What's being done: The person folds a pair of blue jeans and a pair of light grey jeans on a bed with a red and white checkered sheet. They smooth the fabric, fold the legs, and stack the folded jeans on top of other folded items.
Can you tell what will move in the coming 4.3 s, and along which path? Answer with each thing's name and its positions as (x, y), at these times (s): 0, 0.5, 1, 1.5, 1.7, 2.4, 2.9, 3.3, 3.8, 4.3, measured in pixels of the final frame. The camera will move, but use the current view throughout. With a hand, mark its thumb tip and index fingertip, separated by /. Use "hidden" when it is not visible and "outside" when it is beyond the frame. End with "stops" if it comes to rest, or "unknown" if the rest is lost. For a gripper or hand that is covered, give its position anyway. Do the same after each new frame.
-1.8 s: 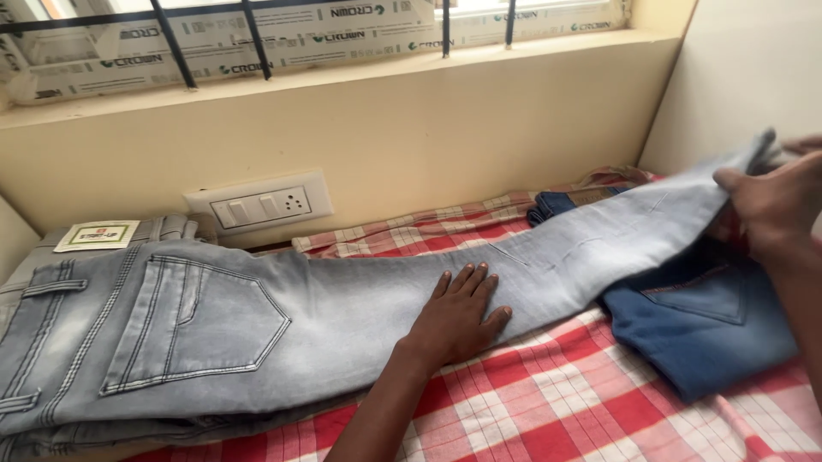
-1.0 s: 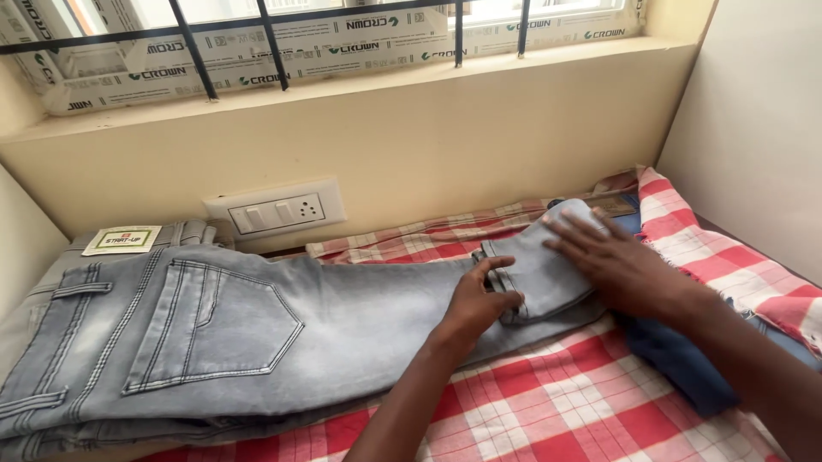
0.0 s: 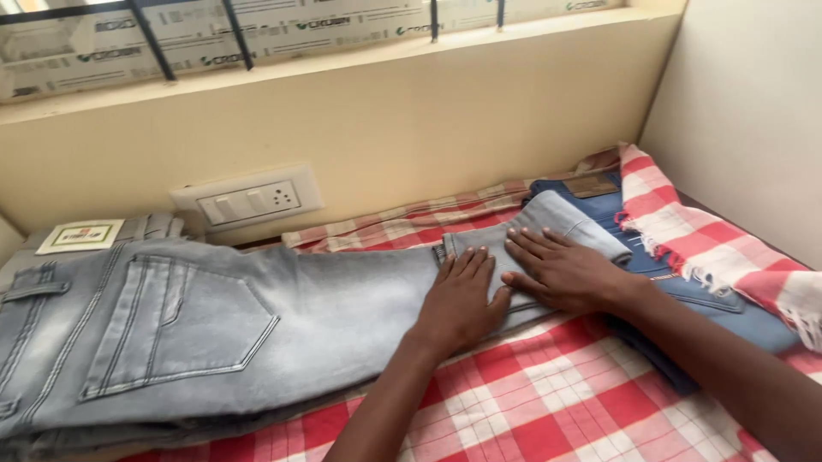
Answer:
light grey faded jeans: (308, 321) (313, 315) (301, 323) (286, 329) (268, 325) (288, 325) (281, 325) (293, 320) (290, 326) (401, 278)
left hand: (505, 288)/(489, 251) (510, 293)/(491, 254) (483, 269)/(420, 231) (399, 262)/(402, 237) (368, 291)/(370, 265) (452, 297)/(424, 259) (426, 302)/(388, 263) (423, 303)/(392, 264) (449, 316)/(424, 278) (457, 335)/(441, 285)
right hand: (509, 279)/(505, 232) (551, 260)/(531, 233) (540, 254)/(540, 217) (578, 276)/(528, 206) (580, 291)/(519, 230) (463, 300)/(452, 256) (484, 282)/(482, 241) (508, 268)/(523, 222) (521, 261)/(535, 279) (634, 178)/(627, 183)

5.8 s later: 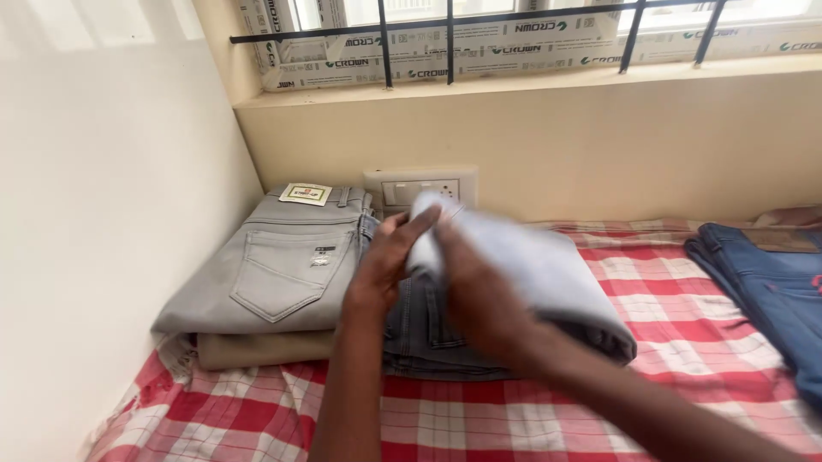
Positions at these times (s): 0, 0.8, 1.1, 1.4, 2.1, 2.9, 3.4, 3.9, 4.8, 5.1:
light grey faded jeans: (520, 289) (490, 299) (485, 300) (532, 269) (539, 322) (551, 315) (564, 204) (546, 293) (539, 288) (548, 287)
left hand: (418, 202)/(430, 209) (401, 258)/(330, 209) (405, 266)/(342, 225) (426, 238)/(357, 214) (511, 291)/(483, 252) (468, 281)/(390, 250) (457, 224)/(428, 189) (441, 255)/(449, 238) (465, 274)/(414, 241) (462, 266)/(433, 275)
right hand: (467, 271)/(453, 220) (547, 264)/(578, 239) (549, 271)/(555, 291) (612, 230)/(613, 254) (527, 294)/(526, 260) (616, 271)/(644, 260) (682, 196)/(681, 181) (670, 271)/(655, 257) (582, 253)/(610, 226) (608, 249)/(620, 259)

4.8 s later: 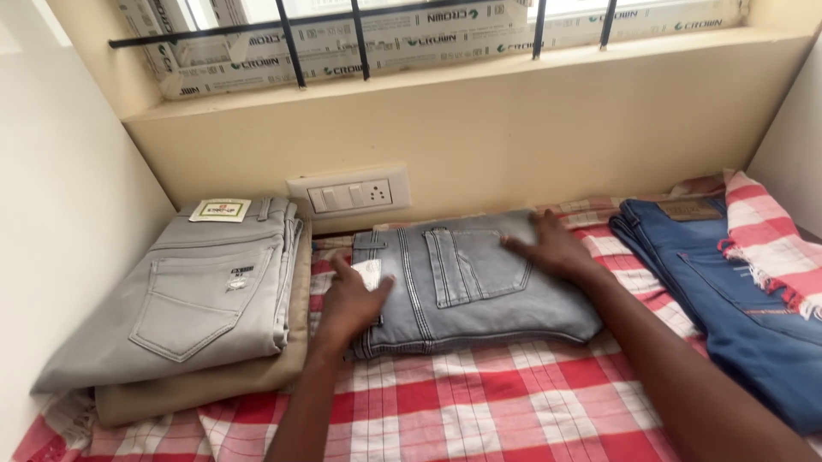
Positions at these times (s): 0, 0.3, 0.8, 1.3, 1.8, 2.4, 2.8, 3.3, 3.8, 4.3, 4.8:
light grey faded jeans: (469, 282) (476, 280) (503, 292) (505, 327) (492, 315) (527, 297) (542, 203) (490, 325) (476, 323) (255, 209) (187, 292)
left hand: (393, 279)/(339, 253) (388, 273)/(363, 285) (364, 254)/(325, 218) (403, 267)/(357, 242) (415, 274)/(363, 270) (427, 261)/(375, 255) (413, 249)/(408, 255) (403, 269)/(423, 272) (399, 262)/(409, 263) (196, 155)/(143, 109) (213, 260)/(175, 229)
right hand: (506, 242)/(530, 212) (528, 235)/(542, 242) (599, 231)/(595, 241) (580, 275)/(589, 259) (490, 236)/(504, 251) (508, 190)/(516, 203) (548, 94)/(553, 114) (515, 256)/(509, 280) (505, 253)/(490, 266) (353, 135)/(340, 167) (238, 269)/(272, 243)

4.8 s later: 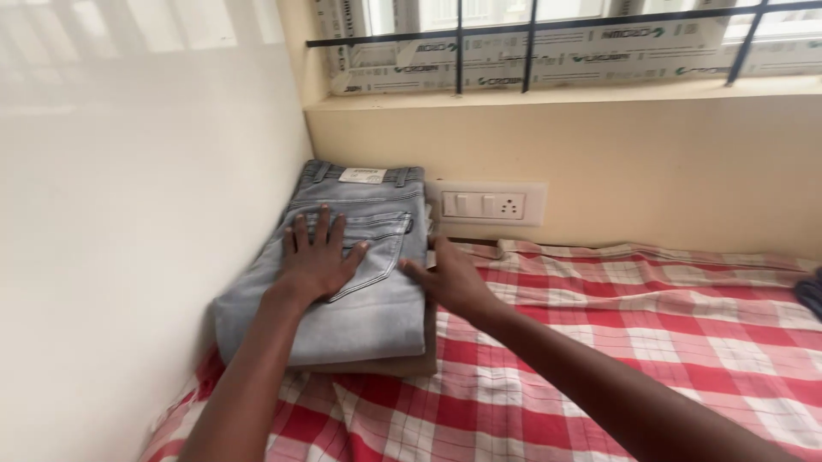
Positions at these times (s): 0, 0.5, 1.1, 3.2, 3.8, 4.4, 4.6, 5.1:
light grey faded jeans: (340, 269) (358, 273) stops
blue jeans: (810, 293) (810, 293) outside outside (658, 345) (675, 350) (667, 357) (745, 334)
left hand: (367, 246)/(340, 213) (478, 264)/(447, 212) (592, 349)/(570, 308) (608, 296)/(593, 273) (500, 286)/(517, 292) (515, 296)/(516, 284) (517, 275)/(534, 289) (529, 213)/(493, 188)
right hand: (399, 260)/(423, 241) (574, 351)/(564, 319) outside outside (617, 356)/(622, 311) (550, 361)/(556, 295) (595, 298)/(593, 272) outside

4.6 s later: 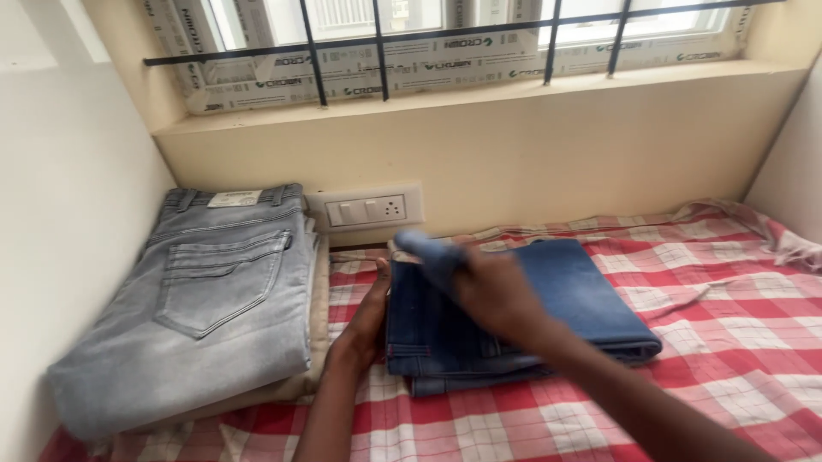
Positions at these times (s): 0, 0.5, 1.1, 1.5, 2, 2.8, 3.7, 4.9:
blue jeans: (520, 314) (563, 282) (430, 306) (428, 307) (428, 307) (414, 314) (485, 305) (439, 293)
left hand: (393, 265)/(416, 274) (392, 203)/(358, 183) (277, 241)/(254, 194) (531, 300)/(515, 267) (522, 294)/(486, 259) (543, 293)/(511, 241) (379, 371)/(393, 338) (286, 221)/(243, 183)
right hand: (462, 274)/(459, 250) (777, 107)/(762, 91) (673, 288)/(694, 277) (542, 305)/(541, 276) (643, 272)/(658, 249) (765, 205)/(778, 214) (711, 337)/(688, 316) (679, 248)/(670, 211)

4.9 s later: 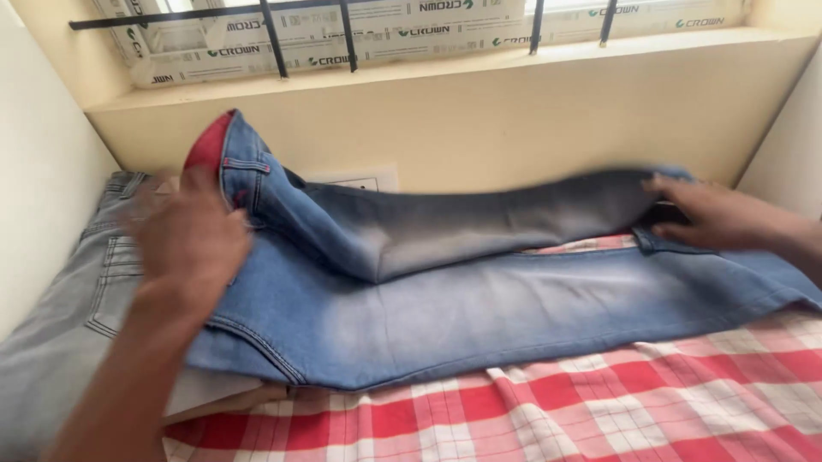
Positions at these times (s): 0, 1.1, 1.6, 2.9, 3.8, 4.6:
blue jeans: (411, 282) (440, 291) stops
left hand: (242, 212)/(192, 171) (166, 229)/(171, 212) (462, 325)/(447, 281) (612, 334)/(585, 282) (554, 320)/(527, 278) (465, 328)/(443, 286)
right hand: (658, 231)/(651, 192) (756, 303)/(727, 287) (702, 292)/(679, 257) (639, 272)/(649, 238) (778, 265)/(770, 237) (559, 312)/(546, 271)

